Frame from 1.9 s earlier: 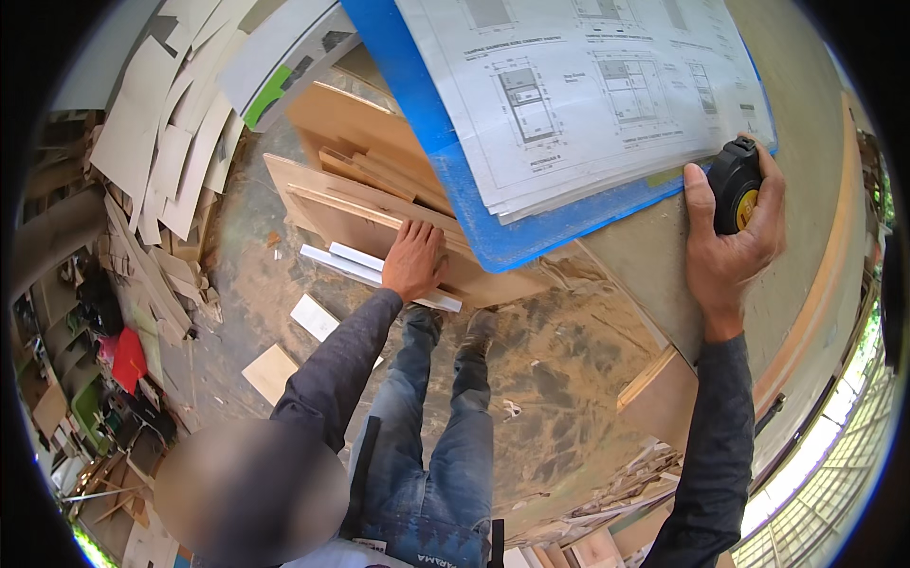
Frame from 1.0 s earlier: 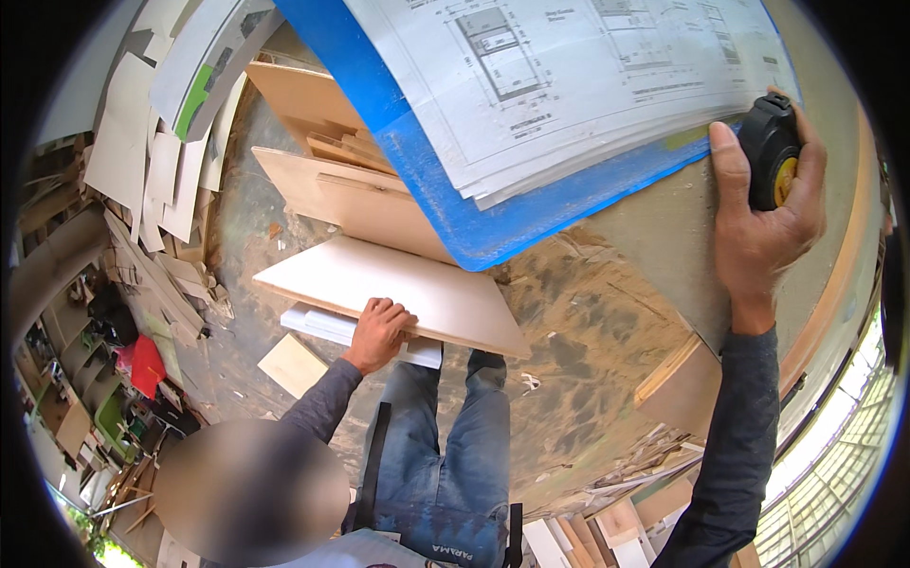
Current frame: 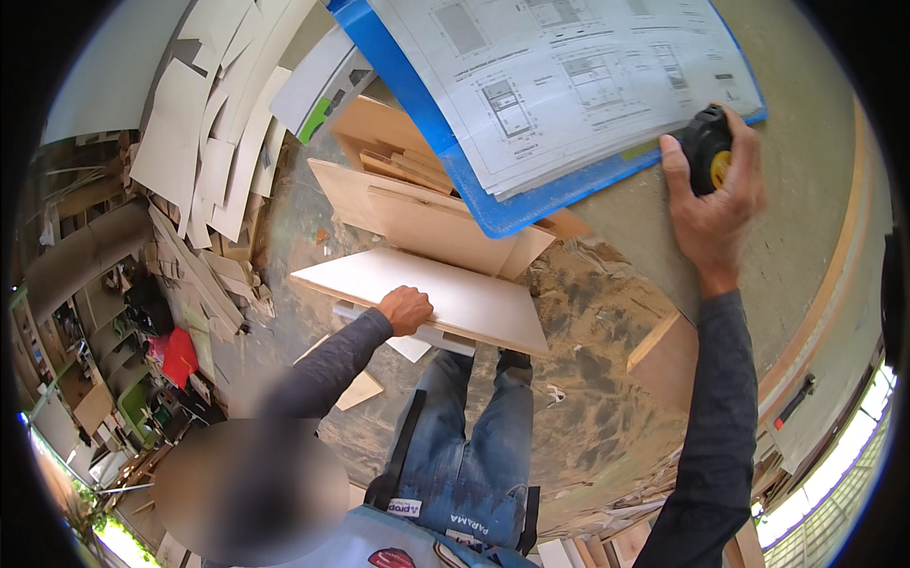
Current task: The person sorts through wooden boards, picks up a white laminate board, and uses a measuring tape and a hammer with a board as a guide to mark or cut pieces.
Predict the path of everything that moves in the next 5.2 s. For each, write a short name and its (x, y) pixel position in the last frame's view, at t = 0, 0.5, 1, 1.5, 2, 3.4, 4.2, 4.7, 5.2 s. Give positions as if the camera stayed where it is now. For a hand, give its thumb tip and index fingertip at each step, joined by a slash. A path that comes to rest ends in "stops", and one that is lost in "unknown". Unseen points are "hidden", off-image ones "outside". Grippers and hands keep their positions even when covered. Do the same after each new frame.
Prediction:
black and yellow tape measure: (708, 148) (694, 138) (688, 137) (686, 138) (686, 144) (729, 148) (730, 150) stops
wide plywood panel with one white face: (424, 295) (418, 249) (395, 237) (425, 236) (444, 255) (451, 212) (425, 261) (422, 260) (462, 232)
white board with red logo print: (419, 334) (415, 288) (419, 291) (432, 276) (448, 281) (442, 256) (436, 287) (425, 284) (437, 261)
smaller white board with red logo print: hidden hidden hidden hidden hidden (435, 216) (427, 275) (419, 272) (439, 234)
large brown plywood sheet: (391, 135) (391, 135) (391, 135) (391, 135) (391, 135) (391, 135) (421, 220) (415, 221) (430, 180)
pale plywood panel: (387, 203) (387, 203) (387, 203) (387, 203) (387, 203) (387, 203) (397, 241) (385, 241) (319, 196)
left hand: (416, 317)/(414, 316) (374, 235)/(381, 224) (352, 214)/(362, 211) (399, 222)/(409, 213) (428, 257)/(436, 242) (435, 135)/(411, 98) (383, 227)/(374, 205) (397, 186)/(381, 195) (428, 158)/(423, 112)
right hand: (670, 137)/(714, 107) (660, 127)/(702, 100) (658, 127)/(700, 99) (655, 131)/(696, 103) (652, 136)/(696, 108) (686, 134)/(731, 112) (688, 137)/(730, 114) (696, 142)/(734, 115) (695, 139)/(735, 115)

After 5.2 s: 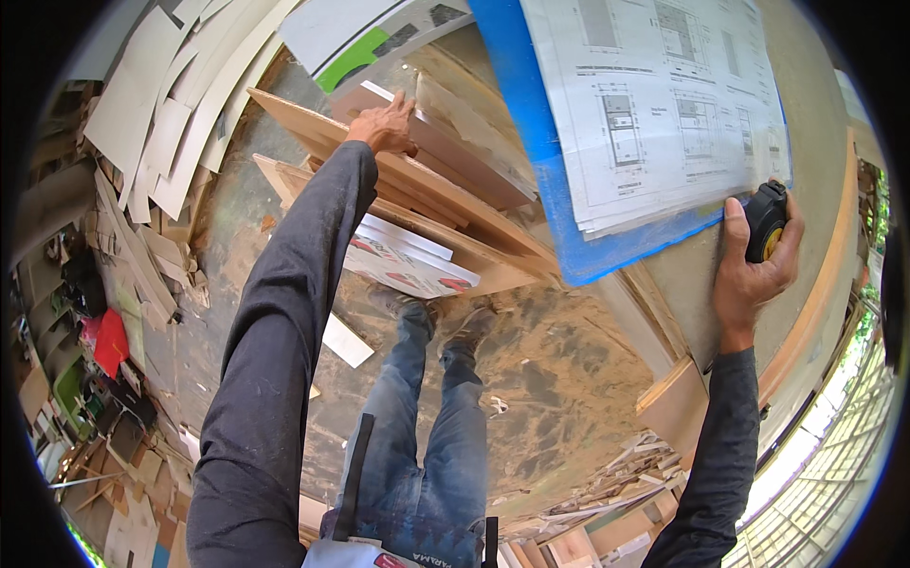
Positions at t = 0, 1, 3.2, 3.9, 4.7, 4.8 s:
wide plywood panel with one white face: (434, 239) (402, 275) (420, 199) stops
white board with red logo print: (405, 270) (387, 299) (439, 243) (402, 244) (355, 325) (354, 328)
smaller white board with red logo print: (405, 237) (376, 285) (403, 218) stops
large brown plywood sheet: (412, 177) (403, 238) (392, 138) (415, 142) stops
pinkish board with green printed face: (438, 146) (395, 194) hidden hidden hidden hidden
left hand: (407, 151)/(410, 99) (359, 205)/(346, 195) (409, 90)/(415, 87) (424, 267)/(443, 224) (370, 369)/(376, 351) (366, 378)/(372, 361)

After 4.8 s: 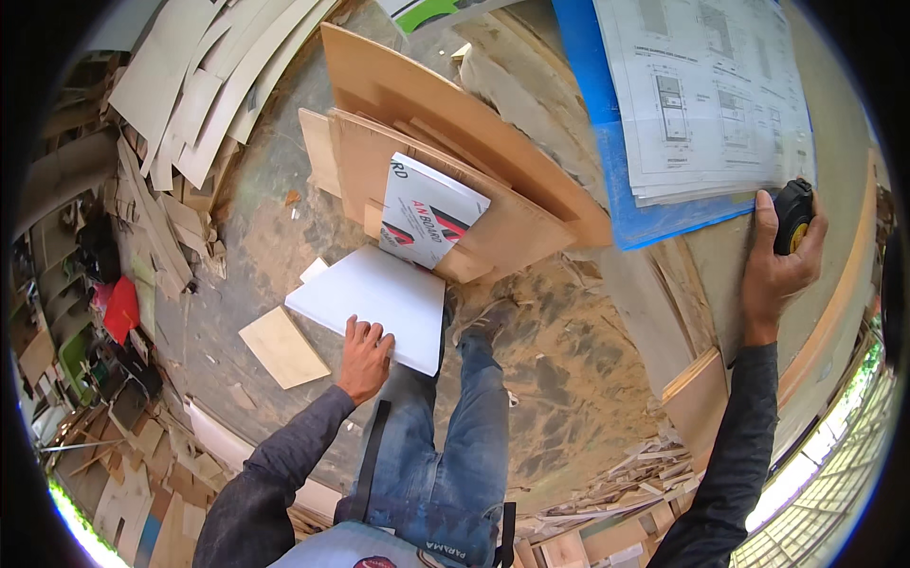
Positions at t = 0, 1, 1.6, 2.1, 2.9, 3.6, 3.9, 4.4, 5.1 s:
black and yellow tape measure: (793, 217) (791, 196) (537, 346) (416, 395) (432, 507) (412, 518) (428, 528) (435, 542) (475, 564)
white board with red logo print: (375, 304) (410, 219) (410, 258) (410, 258) hidden hidden hidden hidden hidden
left hand: (383, 356)/(391, 339) (467, 252)/(470, 218) (451, 488)/(447, 485) (541, 449)/(544, 443) (506, 539)/(506, 533) (497, 563)/(496, 560) (511, 557)/(510, 555) outside outside/(527, 567)
right hand: (765, 191)/(801, 184) (766, 174)/(801, 169) (665, 65)/(713, 57) (435, 403)/(415, 390) (445, 508)/(431, 503) (420, 519)/(412, 514) (436, 529)/(429, 524) (444, 543)/(439, 538) (478, 565)/(475, 562)

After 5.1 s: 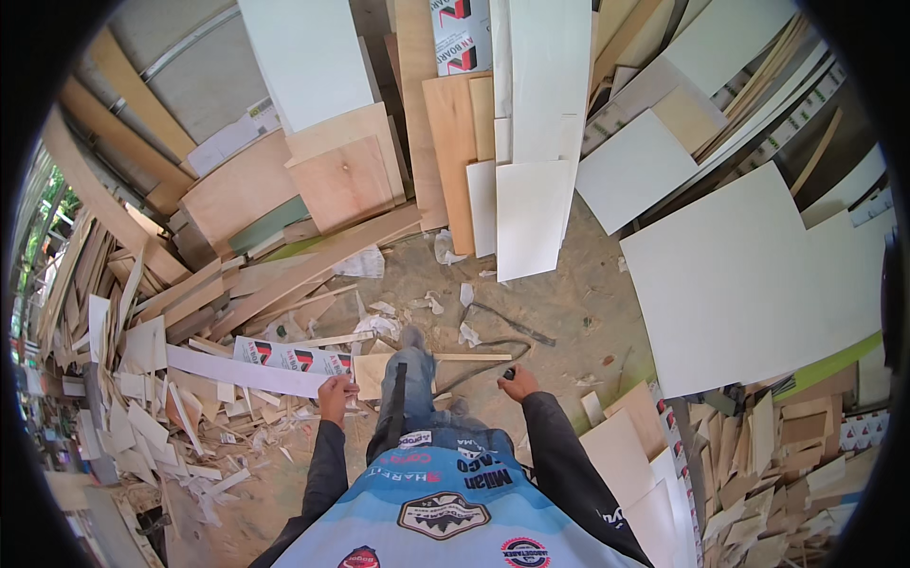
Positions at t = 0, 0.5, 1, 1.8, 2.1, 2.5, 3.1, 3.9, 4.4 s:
black and yellow tape measure: (509, 375) (480, 332) (436, 312) (470, 297) (471, 294) (464, 291) (470, 286) (485, 275) (488, 272)
square white laminate board: (482, 207) (482, 207) (482, 205) (454, 212) (434, 219) (429, 215) (428, 243) (434, 274) (428, 271)
left hand: (346, 376)/(350, 377) (395, 231)/(396, 235) (477, 195)/(474, 188) (396, 213)/(395, 208) (364, 215)/(364, 210) (380, 209)/(378, 206) (424, 235)/(426, 237) (431, 287)/(428, 267) (432, 278)/(429, 269)
right hand: (497, 385)/(507, 381) (469, 329)/(482, 332) (429, 308)/(447, 311) (460, 296)/(474, 295) (461, 293)/(476, 292) (453, 291)/(467, 290) (460, 287)/(473, 284) (476, 277)/(486, 274) (478, 275)/(487, 272)

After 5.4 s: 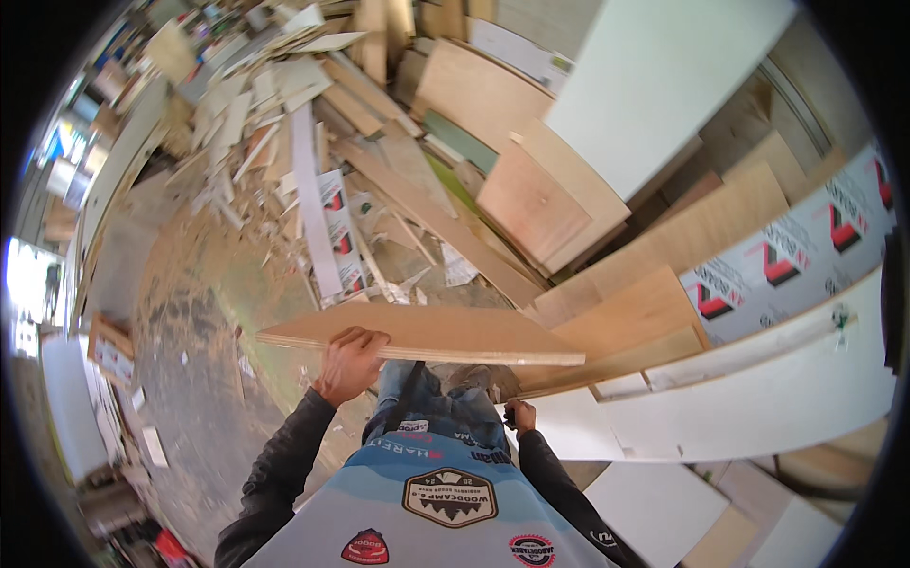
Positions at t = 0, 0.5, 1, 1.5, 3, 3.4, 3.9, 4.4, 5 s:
black and yellow tape measure: (510, 416) (432, 376) (269, 414) (215, 375) (143, 246) (143, 231) (138, 220) (137, 217) (140, 196)
square white laminate board: (422, 334) (234, 393) (149, 459) (97, 402) (105, 230) (124, 204) (135, 190) (130, 192) (126, 193)
left hand: (384, 356)/(384, 343) (220, 455)/(212, 465) (172, 514)/(169, 522) (117, 464)/(111, 471) (68, 234)/(67, 237) (93, 196)/(94, 197) (120, 176)/(121, 172) (116, 207)/(108, 206) (113, 247)/(113, 249)
right hand: (507, 402)/(508, 407) (418, 374)/(422, 378) (251, 408)/(261, 413) (197, 378)/(214, 380) (140, 235)/(142, 242) (142, 220)/(145, 225) (139, 211)/(141, 213) (136, 211)/(141, 212) (141, 190)/(142, 195)

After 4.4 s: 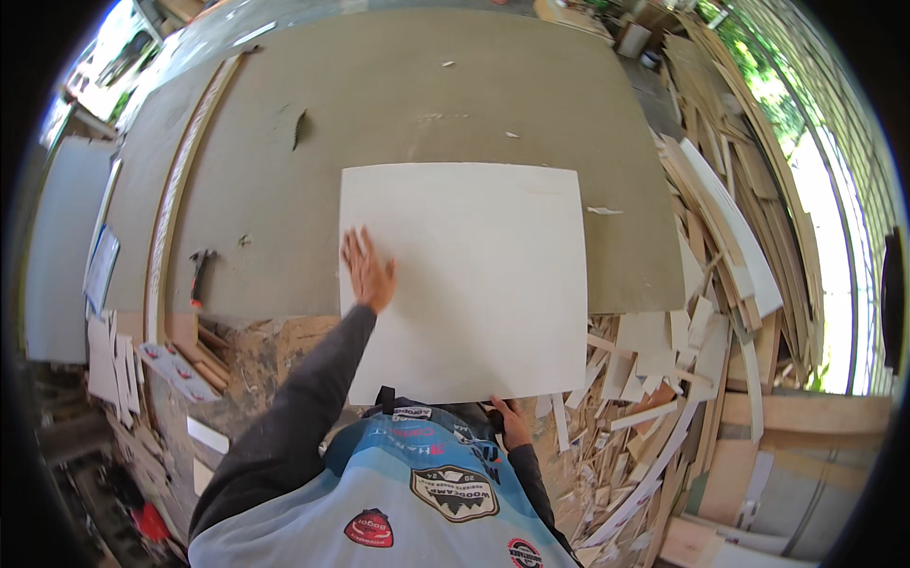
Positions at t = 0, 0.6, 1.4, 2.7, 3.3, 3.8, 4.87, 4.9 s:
black and yellow tape measure: (496, 420) (547, 415) (545, 405) (508, 426) (497, 436) (506, 429) (646, 259) (645, 258)
square white laminate board: (464, 277) (458, 281) (491, 263) (491, 263) (491, 263) (491, 263) (485, 258) (485, 259)
left hand: (391, 261)/(363, 231) (361, 393)/(348, 383) (373, 380)/(384, 392) (443, 250)/(442, 225) (436, 266)/(441, 241) (425, 291)/(424, 264) (385, 367)/(386, 360) (384, 367)/(385, 360)
right hand: (495, 398)/(493, 393) (548, 391)/(539, 395) (549, 381)/(541, 384) (500, 424)/(503, 421) (490, 431)/(498, 424) (504, 422)/(509, 417) (633, 260)/(652, 251) (632, 259)/(651, 250)

